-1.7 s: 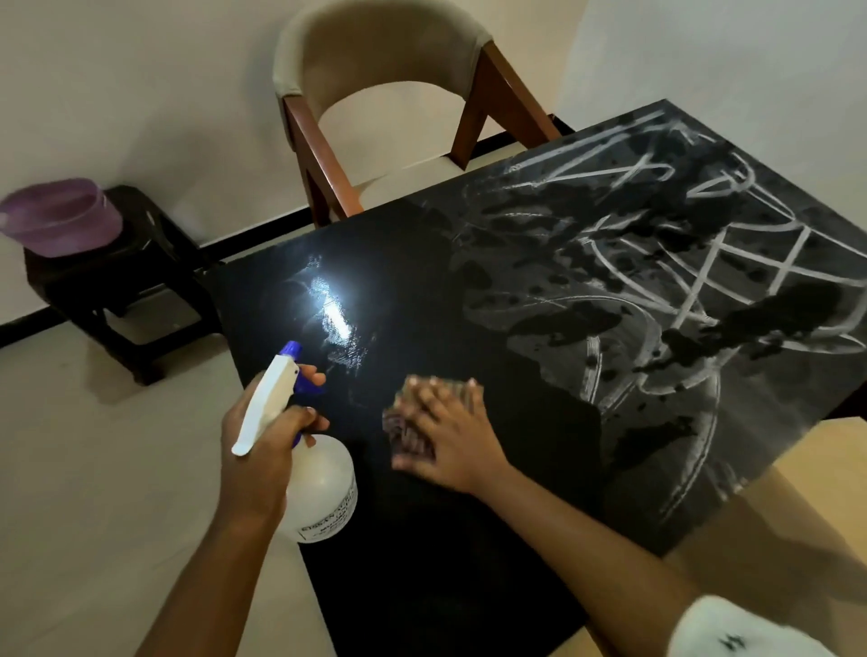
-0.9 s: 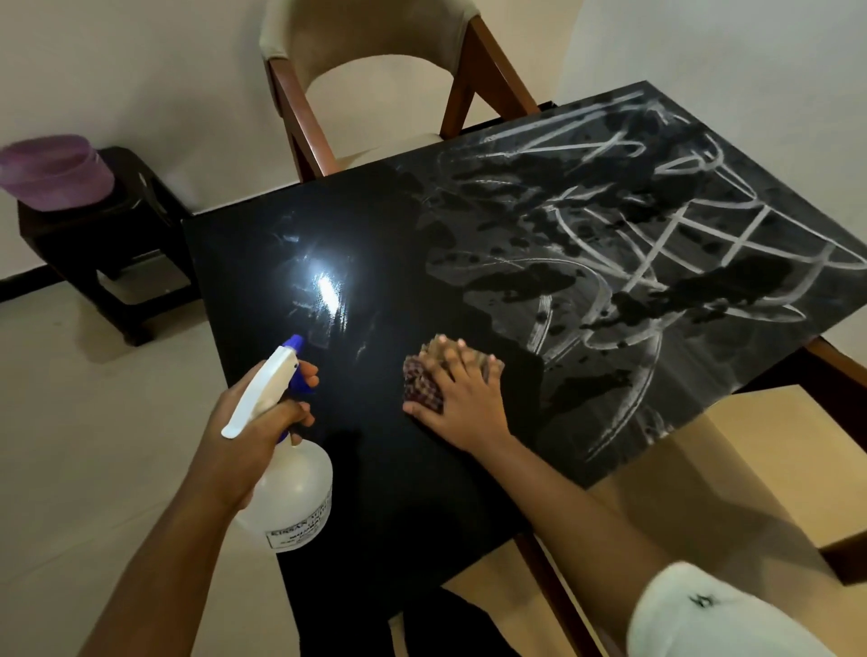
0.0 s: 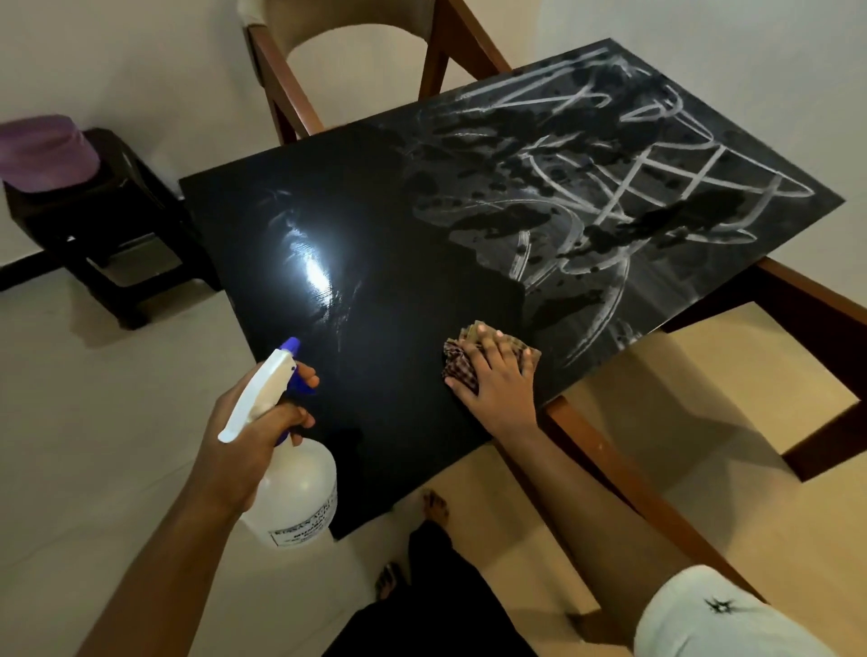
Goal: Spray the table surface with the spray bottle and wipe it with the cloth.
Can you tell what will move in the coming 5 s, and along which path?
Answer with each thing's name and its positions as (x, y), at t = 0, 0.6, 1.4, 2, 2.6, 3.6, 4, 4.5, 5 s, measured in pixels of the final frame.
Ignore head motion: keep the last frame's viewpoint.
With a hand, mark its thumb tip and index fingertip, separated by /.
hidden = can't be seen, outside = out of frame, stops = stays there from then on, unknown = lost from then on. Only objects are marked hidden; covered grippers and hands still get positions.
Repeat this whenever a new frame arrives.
white spray bottle with blue nozzle: (290, 467) (166, 565) (361, 562) (438, 480) (428, 374) (428, 316) (408, 310) (383, 252) (358, 230)
checkered cloth: (471, 358) (350, 485) (532, 438) (697, 311) (531, 289) (519, 351) (495, 231) (465, 264) (439, 257)
left hand: (300, 410)/(316, 378) (167, 501)/(178, 464) (405, 494)/(421, 458) (473, 391)/(475, 403) (423, 324)/(444, 306) (415, 285)/(436, 254) (394, 269)/(399, 240) (368, 218)/(379, 183) (349, 192)/(350, 179)
right hand: (448, 376)/(464, 341) (323, 528)/(329, 490) (583, 404)/(529, 395) (696, 288)/(687, 292) (508, 308)/(512, 270) (517, 390)/(491, 342) (482, 243)/(480, 215) (460, 290)/(447, 250) (428, 283)/(419, 246)

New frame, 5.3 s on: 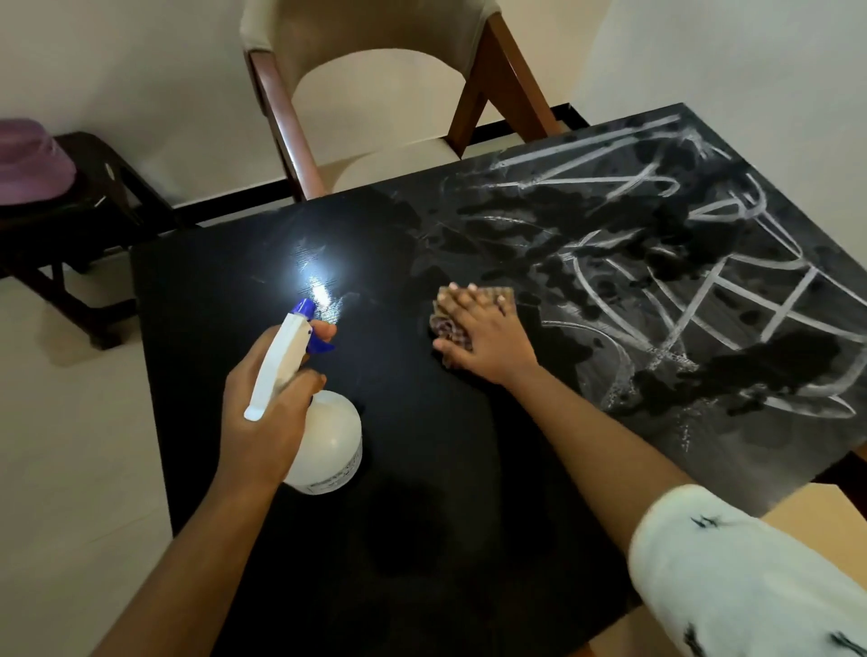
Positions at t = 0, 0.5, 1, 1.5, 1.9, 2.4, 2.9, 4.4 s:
white spray bottle with blue nozzle: (320, 423) (307, 408) (308, 367) (313, 342) (305, 317) (308, 285) (310, 272) (294, 405)
checkered cloth: (458, 322) (421, 362) (420, 324) (437, 238) (406, 289) (391, 241) (391, 180) (412, 362)
left hand: (316, 369)/(311, 328) (303, 354)/(319, 310) (303, 309)/(302, 278) (308, 284)/(312, 257) (301, 260)/(307, 232) (305, 239)/(321, 199) (309, 228)/(319, 195) (288, 344)/(309, 298)
right hand: (438, 342)/(443, 296) (403, 393)/(397, 342) (387, 340)/(399, 295) (405, 241)/(425, 210) (384, 307)/(384, 264) (368, 263)/(369, 224) (363, 188)/(377, 165) (387, 411)/(385, 345)

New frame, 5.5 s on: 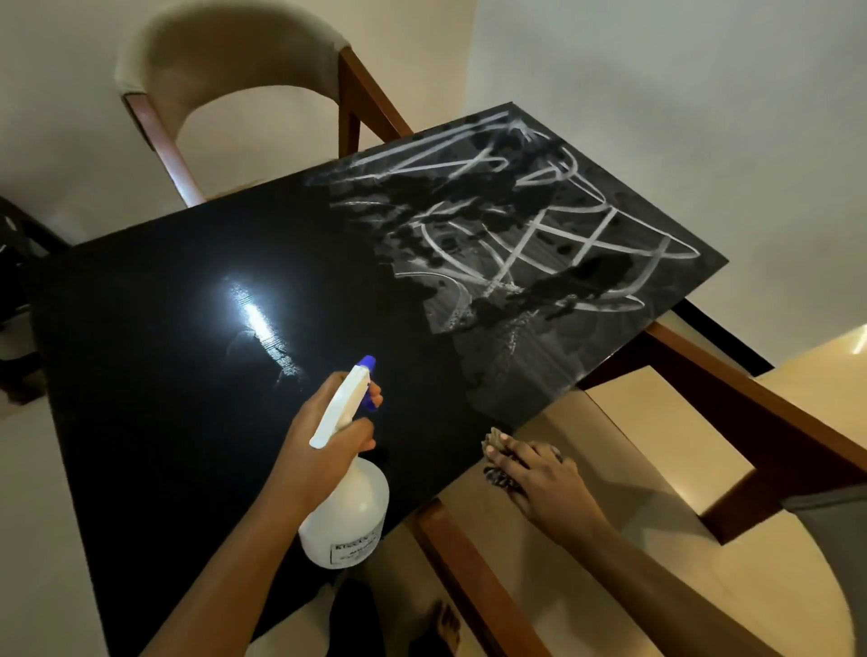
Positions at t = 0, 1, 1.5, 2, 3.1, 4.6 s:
white spray bottle with blue nozzle: (345, 490) (405, 558) (372, 447) (357, 405) (315, 319) (265, 243)
checkered cloth: (507, 463) (504, 408) (441, 331) (491, 394) (429, 315) (356, 230)
left hand: (370, 426)/(381, 394) (428, 472)/(436, 449) (371, 389)/(391, 363) (353, 350)/(367, 324) (314, 279)/(324, 255) (260, 201)/(265, 179)
right hand: (502, 482)/(487, 441) (497, 430)/(487, 391) (420, 357)/(414, 322) (474, 397)/(454, 368) (413, 335)/(407, 302) (341, 245)/(341, 219)

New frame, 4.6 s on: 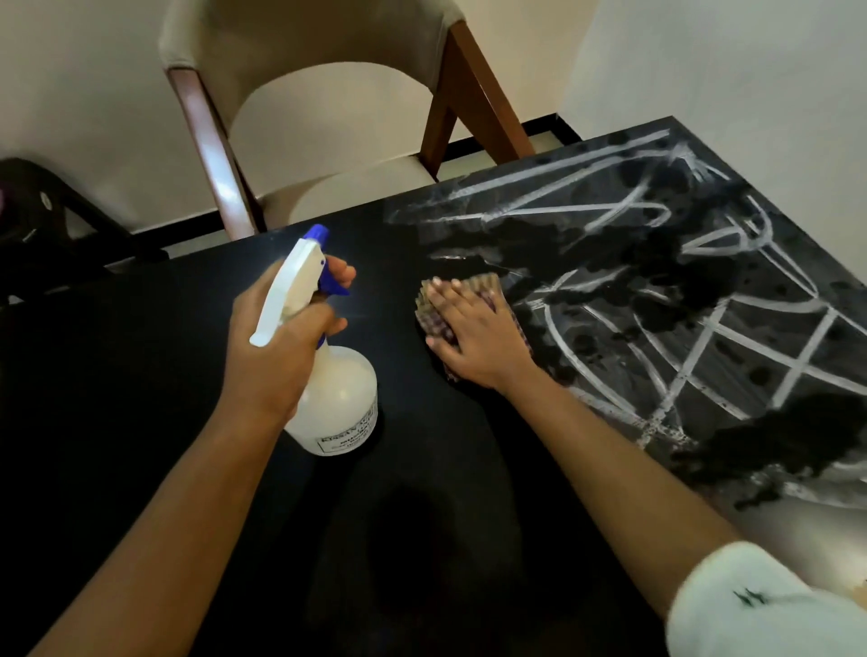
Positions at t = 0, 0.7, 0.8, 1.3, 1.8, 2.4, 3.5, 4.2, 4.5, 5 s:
white spray bottle with blue nozzle: (328, 379) (305, 314) (307, 310) (310, 308) (313, 315) (426, 571) outside outside outside outside
checkered cloth: (454, 312) (401, 214) (401, 211) (411, 236) (403, 214) (534, 445) outside outside outside outside
left hand: (329, 308)/(341, 265) (306, 254)/(313, 211) (311, 252)/(310, 213) (318, 259)/(307, 213) (307, 261)/(305, 217) (429, 477)/(470, 451) outside outside outside outside
right hand: (431, 335)/(432, 288) (375, 223)/(383, 188) (373, 219)/(382, 185) (386, 248)/(391, 206) (377, 235)/(389, 192) (503, 472)/(506, 402) outside outside outside outside

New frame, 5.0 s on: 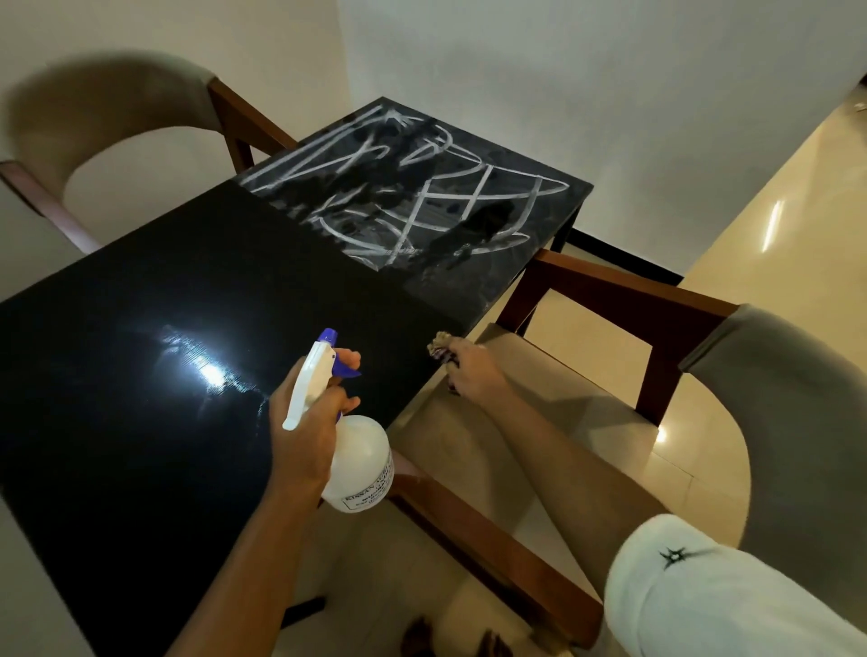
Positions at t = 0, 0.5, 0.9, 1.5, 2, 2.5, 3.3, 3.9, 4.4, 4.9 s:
white spray bottle with blue nozzle: (352, 442) (387, 444) (560, 447) (773, 390) (794, 271) (723, 291) (603, 273) (567, 289) (567, 276) (559, 303)
checkered cloth: (443, 350) (497, 423) (673, 396) (787, 327) (776, 240) (709, 184) (494, 160) (453, 295) (440, 267) (423, 253)
left hand: (339, 390)/(345, 353) (384, 386)/(394, 354) (563, 383)/(573, 352) (779, 331)/(724, 302) (777, 236)/(767, 210) (686, 261)/(667, 239) (548, 264)/(551, 250) (531, 297)/(517, 280) (526, 290)/(524, 261) (525, 301)/(515, 317)
right hand: (448, 363)/(440, 342) (483, 393)/(468, 392) (676, 358)/(654, 356) (814, 288)/(761, 295) (781, 203)/(752, 224) (694, 160)/(697, 170) (479, 145)/(471, 146) (487, 317)/(457, 325) (450, 291)/(419, 290) (425, 267)/(396, 248)

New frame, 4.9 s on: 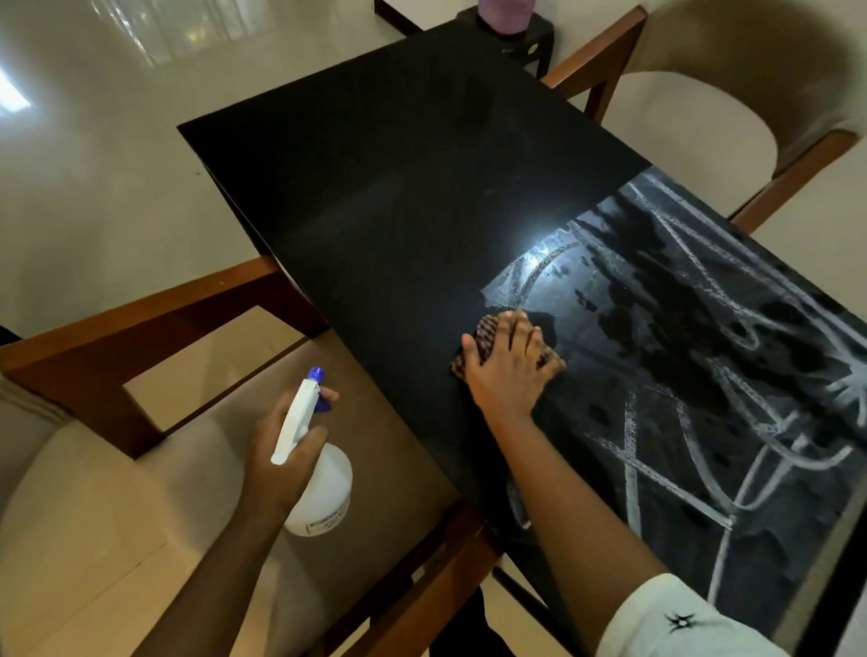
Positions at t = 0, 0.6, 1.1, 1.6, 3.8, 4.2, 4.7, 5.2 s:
white spray bottle with blue nozzle: (321, 474) (322, 465) (313, 471) (348, 415) (440, 301) (446, 297) (473, 256) (524, 222)
checkered cloth: (499, 344) (453, 372) (410, 378) (572, 341) (612, 274) (512, 258) (649, 258) (601, 233)
left hand: (338, 420)/(312, 392) (330, 412)/(315, 382) (313, 423)/(290, 390) (353, 363)/(328, 338) (437, 264)/(427, 225) (445, 259)/(437, 228) (471, 216)/(471, 182) (518, 181)/(536, 140)
right hand: (466, 337)/(510, 312) (423, 373)/(443, 331) (365, 388)/(392, 338) (550, 337)/(583, 312) (588, 264)/(617, 246) (481, 259)/(501, 228) (626, 243)/(662, 235) (577, 228)/(600, 208)

